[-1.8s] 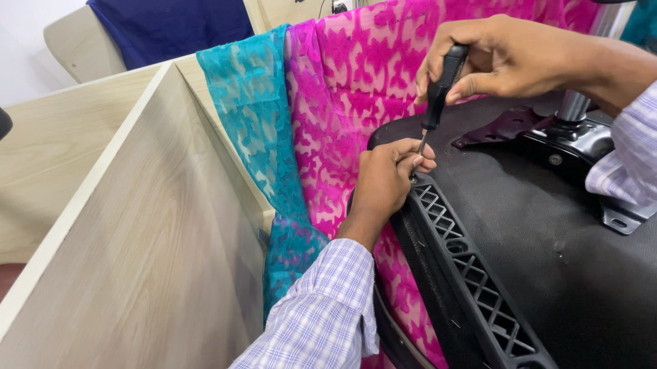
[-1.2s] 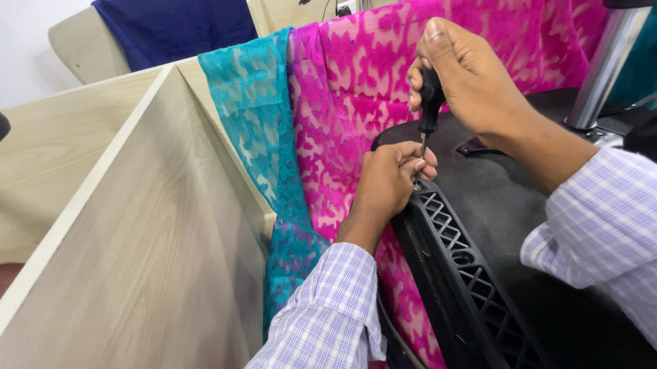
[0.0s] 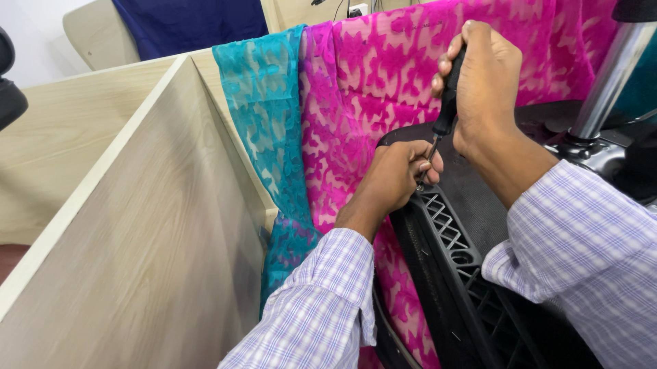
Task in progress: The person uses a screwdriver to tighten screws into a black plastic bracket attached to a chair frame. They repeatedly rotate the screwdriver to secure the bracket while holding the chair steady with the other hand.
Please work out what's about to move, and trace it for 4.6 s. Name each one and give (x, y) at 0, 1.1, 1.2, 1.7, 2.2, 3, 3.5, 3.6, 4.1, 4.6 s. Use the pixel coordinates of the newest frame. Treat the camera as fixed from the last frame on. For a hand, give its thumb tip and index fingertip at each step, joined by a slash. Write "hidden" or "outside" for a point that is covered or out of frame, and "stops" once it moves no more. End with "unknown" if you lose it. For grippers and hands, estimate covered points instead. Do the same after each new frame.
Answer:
black-handled screwdriver: (447, 111) (461, 118) (463, 120) (449, 125) (445, 134) (473, 140) (475, 135) (478, 128) (453, 124) (424, 113)
black plastic armrest bracket: (462, 258) (455, 252) (447, 244) (431, 242) (432, 257) (442, 255) (431, 251) (430, 247) stops
small metal screw: (420, 188) (413, 189) (406, 181) (400, 188) (400, 188) (400, 188) (400, 188) (400, 188) (400, 188) (397, 183)
left hand: (427, 162)/(436, 171) (411, 208)/(410, 174) (409, 195)/(393, 159) (446, 219)/(357, 189) (422, 213)/(387, 203) (401, 178)/(398, 189) (388, 172)/(388, 193) stops
right hand: (469, 30)/(451, 56) (503, 39)/(483, 69) (518, 39)/(491, 69) (484, 56)/(468, 84) (457, 87)/(472, 93) (492, 84)/(507, 88) (498, 84)/(512, 89) (499, 78)/(513, 84) (469, 66)/(467, 77) (419, 49)/(423, 74)

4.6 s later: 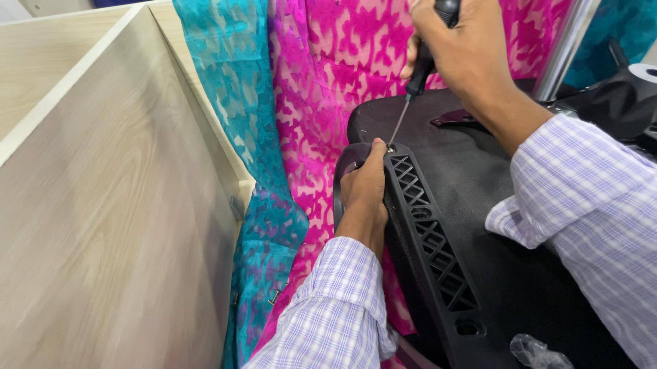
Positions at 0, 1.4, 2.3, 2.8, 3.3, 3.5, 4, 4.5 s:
black plastic armrest bracket: (421, 213) (432, 216) (442, 216) stops
small metal screw: (390, 149) (398, 148) hidden hidden (405, 150) (403, 151) hidden hidden
left hand: (380, 139)/(374, 161) (388, 144)/(375, 181) (413, 127)/(420, 118) (411, 124)/(414, 115) (408, 127)/(413, 121) (411, 127)/(416, 118) (412, 117)/(416, 119) (416, 121)/(420, 125)
right hand: (418, 0)/(420, 30) outside/(428, 23) outside/(410, 37) (427, 0)/(408, 29) outside/(420, 22) outside/(438, 27) outside/(402, 27) outside/(441, 48)

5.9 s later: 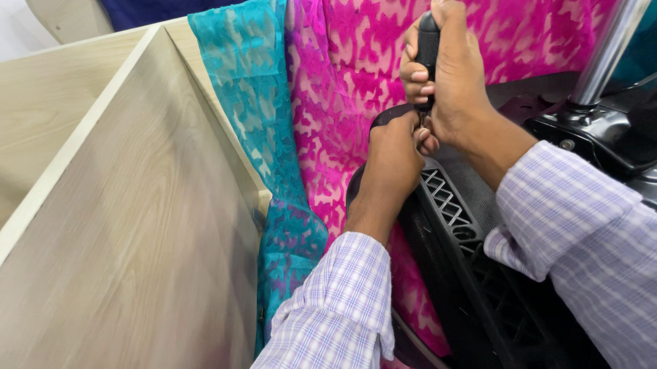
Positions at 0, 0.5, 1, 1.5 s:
black-handled screwdriver: (426, 87) (445, 88) (497, 110) (471, 188)
black plastic armrest bracket: (463, 234) (463, 234) (452, 236) (448, 236)
left hand: (423, 131)/(427, 132) (406, 159)/(406, 139) (473, 207)/(363, 184) (395, 148)/(411, 164)
right hand: outside/(414, 53) (470, 8)/(458, 33) (533, 54)/(519, 70) (453, 197)/(474, 189)

